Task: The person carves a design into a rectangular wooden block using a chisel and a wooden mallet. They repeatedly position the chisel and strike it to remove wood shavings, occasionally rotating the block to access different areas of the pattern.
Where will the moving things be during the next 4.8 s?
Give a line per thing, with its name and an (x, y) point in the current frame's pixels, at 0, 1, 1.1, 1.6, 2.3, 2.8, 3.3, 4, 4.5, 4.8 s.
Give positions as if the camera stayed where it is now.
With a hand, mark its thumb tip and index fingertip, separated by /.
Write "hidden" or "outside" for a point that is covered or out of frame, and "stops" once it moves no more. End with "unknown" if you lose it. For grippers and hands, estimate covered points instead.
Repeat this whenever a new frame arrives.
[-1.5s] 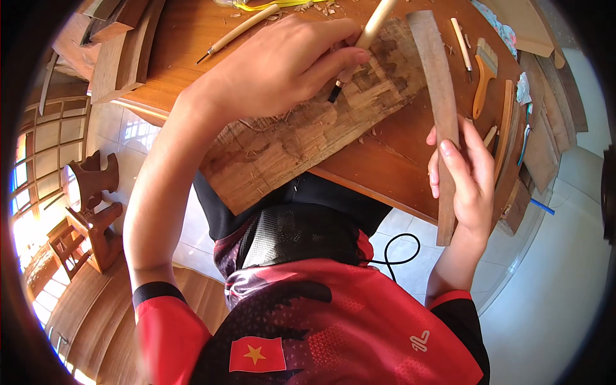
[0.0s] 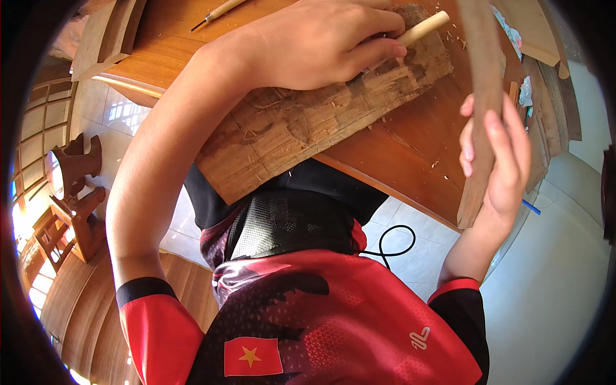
small chisel with pale wooden handle: (404, 40) (390, 31) (389, 26) (336, 20) outside outside outside outside (62, 92) (74, 121)
long flat wooden mallet stick: (487, 101) (484, 99) (495, 93) (486, 78) (399, 72) (366, 72) (372, 69) (334, 82) (328, 89) (335, 82)
rectangular carved wooden block: (313, 108) (313, 108) (313, 108) (313, 108) (312, 98) (316, 95) (313, 97) (314, 88) (312, 82) (308, 82)
left hand: (406, 53)/(391, 42) (388, 40)/(368, 35) (383, 38)/(362, 36) (344, 43)/(313, 33) outside outside unknown
right hand: (489, 109)/(469, 79) (482, 63)/(458, 39) (486, 59)/(461, 31) (457, 43)/(443, 24) (363, 94)/(372, 66) (349, 95)/(373, 66) (355, 92)/(373, 60) (338, 106)/(361, 99) (322, 106)/(347, 93) (324, 97)/(347, 89)

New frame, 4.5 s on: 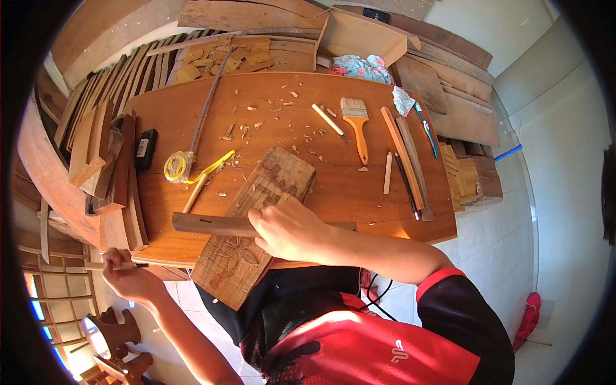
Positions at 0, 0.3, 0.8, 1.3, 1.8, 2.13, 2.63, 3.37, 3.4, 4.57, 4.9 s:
small chisel with pale wooden handle: (116, 266) (131, 282) (189, 286) (205, 240) (266, 189) (269, 185) (276, 182) (284, 185) (283, 186) (281, 189) (278, 191)
long flat wooden mallet stick: (258, 228) (258, 222) (225, 220) (297, 170) (308, 180) (334, 170) (358, 170) (378, 166) (371, 166) (368, 163) (348, 179)
rectangular carved wooden block: (254, 226) (252, 227) (248, 231) (261, 239) stops
left hand: (105, 260)/(115, 264) (120, 277)/(131, 281) (185, 280)/(197, 282) (213, 238)/(195, 222) (275, 191)/(273, 178) (274, 193)/(274, 168) (273, 199)/(278, 171) (280, 197)/(288, 170) (281, 198)/(288, 170) (282, 193)/(291, 174) (283, 196)/(289, 180)
right hand: (261, 238)/(268, 224) (258, 233)/(267, 222) (237, 229)/(246, 213) (265, 186)/(284, 180) (286, 177)/(286, 172) (328, 169)/(312, 156) (366, 179)/(348, 164) (377, 178)/(359, 166) (373, 181)/(356, 169) (363, 165)/(348, 157) (353, 172)/(343, 169)

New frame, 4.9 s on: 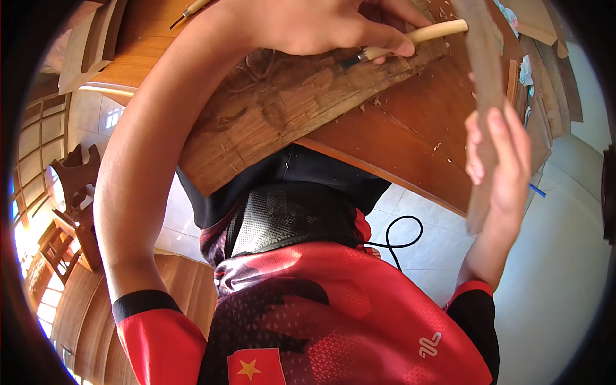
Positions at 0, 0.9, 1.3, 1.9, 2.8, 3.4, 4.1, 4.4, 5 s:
small chisel with pale wooden handle: (408, 39) (399, 45) (406, 48) (397, 52) (306, 50) (189, 30) (184, 23) (185, 15) (255, 20)
long flat wooden mallet stick: (490, 106) (485, 107) (537, 121) (487, 107) (478, 98) (374, 70) (445, 55) (443, 68) (355, 78)
rectangular carved wooden block: (304, 90) (304, 90) (304, 90) (304, 90) (304, 90) (296, 80) (288, 76) (288, 76) (303, 83)
left hand: (424, 53)/(430, 39) (410, 54)/(419, 45) (413, 53)/(414, 43) (410, 58)/(421, 48) (289, 78)/(328, 68) (192, 40)/(214, 19) (193, 28)/(209, 13) (191, 21)/(212, 6) (268, 38)/(274, 25)
right hand: (509, 109)/(488, 88) (498, 105)/(476, 89) (527, 108)/(500, 74) (491, 109)/(469, 82) (481, 106)/(452, 78) (326, 81)/(365, 41) (395, 53)/(418, 34) (396, 73)/(412, 52) (325, 79)/(351, 60)

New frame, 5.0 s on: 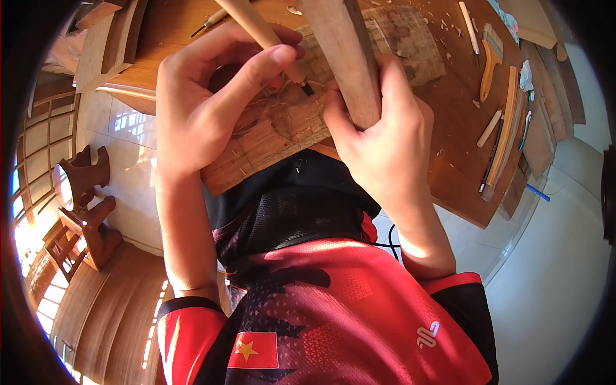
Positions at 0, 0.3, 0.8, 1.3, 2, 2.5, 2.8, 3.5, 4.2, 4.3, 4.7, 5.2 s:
small chisel with pale wooden handle: (270, 40) (276, 38) (266, 39) (272, 31) (267, 26) (386, 41) (398, 56) (400, 64) (400, 72) (396, 70) (391, 72) (388, 74)
long flat wooden mallet stick: (359, 91) (387, 81) (365, 81) (374, 75) (391, 77) (452, 85) (463, 99) (482, 97) (503, 100) (498, 97) (494, 105) (489, 107)
rectangular carved wooden block: (313, 96) (307, 99) (306, 98) (304, 102) (301, 106) (309, 112) stops
left hand: (283, 57)/(287, 44) (284, 54)/(289, 43) (277, 55)/(282, 43) (282, 45)/(286, 37) (278, 24)/(278, 32) (395, 59)/(383, 51) (403, 71)/(406, 57) (399, 72)/(417, 55) (399, 74)/(415, 63) (403, 73)/(415, 60) (390, 74)/(410, 61) (394, 76)/(406, 59)
right hand: (333, 93)/(355, 75) (342, 107)/(368, 88) (337, 100)/(367, 73) (341, 93)/(364, 74) (341, 102)/(361, 93) (444, 77)/(434, 56) (457, 104)/(450, 81) (479, 110)/(466, 84) (502, 102)/(479, 73) (497, 98)/(474, 72) (491, 94)/(466, 75) (493, 104)/(469, 84)

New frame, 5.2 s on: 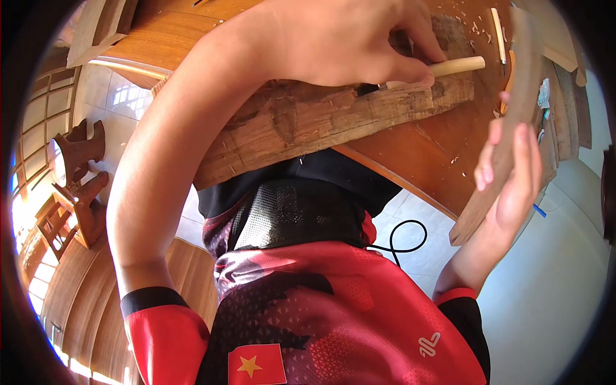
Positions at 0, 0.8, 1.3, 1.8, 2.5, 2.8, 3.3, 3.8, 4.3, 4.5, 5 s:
small chisel with pale wooden handle: (424, 73) (416, 76) (414, 79) (410, 83) (408, 82) (406, 85) (405, 86) (386, 91) (269, 1) (239, 26) (233, 28)
long flat wooden mallet stick: (515, 125) (508, 139) (507, 136) (512, 139) (509, 141) (507, 144) (512, 147) (512, 144) (454, 116) (394, 95) (388, 91)
rectangular carved wooden block: (323, 100) (323, 100) (323, 100) (323, 100) (323, 100) (323, 100) (323, 100) (323, 100) (323, 100) (313, 93) (315, 101)
left hand: (432, 76)/(444, 59) (424, 77)/(427, 61) (423, 80)/(429, 62) (420, 82)/(426, 69) (417, 81)/(421, 68) (418, 85)/(420, 69) (410, 83)/(415, 67) (403, 83)/(408, 70) outside outside outside
right hand: (520, 124)/(496, 97) (505, 132)/(485, 109) (512, 132)/(488, 108) (509, 146)/(482, 119) (518, 141)/(495, 115) (506, 143)/(483, 119) (505, 148)/(483, 125) (525, 142)/(499, 112) (408, 131)/(434, 90) (357, 117)/(384, 64) (354, 110)/(384, 70)

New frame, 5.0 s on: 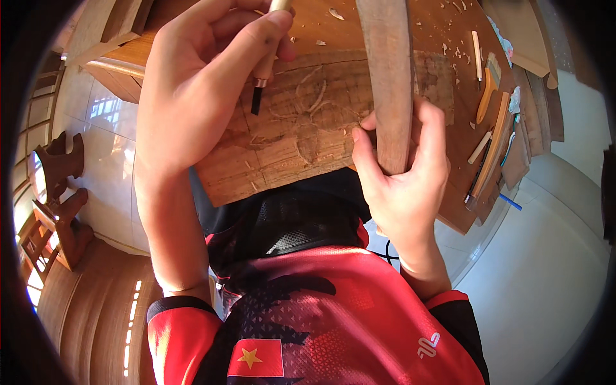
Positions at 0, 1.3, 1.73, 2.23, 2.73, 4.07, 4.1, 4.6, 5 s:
small chisel with pale wooden handle: (269, 48) (334, 64) (342, 64) (364, 71) (363, 72) (338, 69) (339, 70) (354, 75) (346, 68)
long flat wooden mallet stick: (394, 116) (445, 126) (465, 137) (503, 131) (523, 110) (497, 111) (497, 107) (531, 101) (537, 76)
rectangular carved wooden block: (322, 120) (340, 111) (327, 110) stops
left hand: (276, 17)/(286, 19) (338, 80)/(349, 50) (337, 83)/(358, 58) (342, 91)/(368, 87) (338, 91)/(361, 89) (354, 92)/(357, 73) (353, 92)/(357, 73) (356, 99)/(358, 88) (353, 91)/(352, 82)
right hand: (363, 130)/(393, 98) (409, 124)/(435, 91) (436, 133)/(456, 104) (498, 127)/(487, 77) (515, 128)/(500, 71) (519, 116)/(492, 62) (520, 116)/(492, 62) (529, 124)/(503, 68) (499, 115)/(474, 58)

